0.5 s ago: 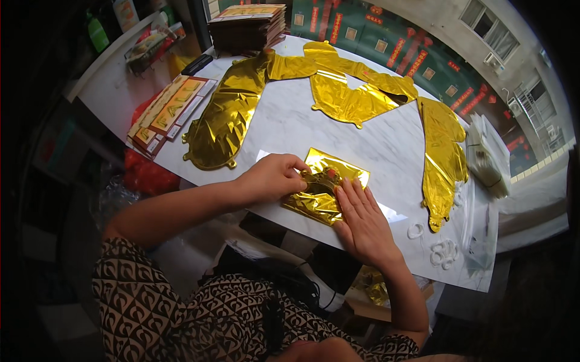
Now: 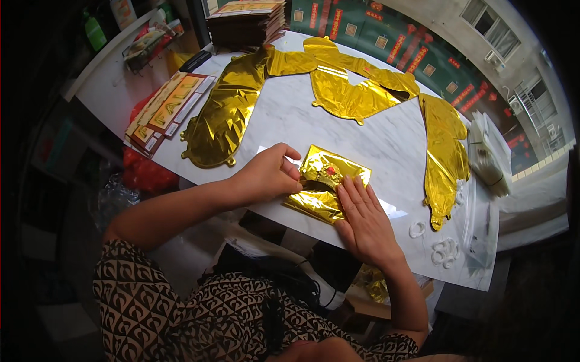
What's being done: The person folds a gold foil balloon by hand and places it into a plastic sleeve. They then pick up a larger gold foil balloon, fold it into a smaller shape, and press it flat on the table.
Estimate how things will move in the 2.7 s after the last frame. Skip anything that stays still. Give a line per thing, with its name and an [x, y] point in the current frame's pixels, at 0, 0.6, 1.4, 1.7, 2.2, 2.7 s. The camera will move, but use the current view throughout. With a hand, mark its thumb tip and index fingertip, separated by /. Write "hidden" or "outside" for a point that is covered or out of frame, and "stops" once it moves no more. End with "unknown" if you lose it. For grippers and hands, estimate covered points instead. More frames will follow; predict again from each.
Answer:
left hand: [296, 190]/[295, 162] [297, 186]/[306, 164] [307, 245]/[328, 197] [309, 247]/[328, 201] unknown

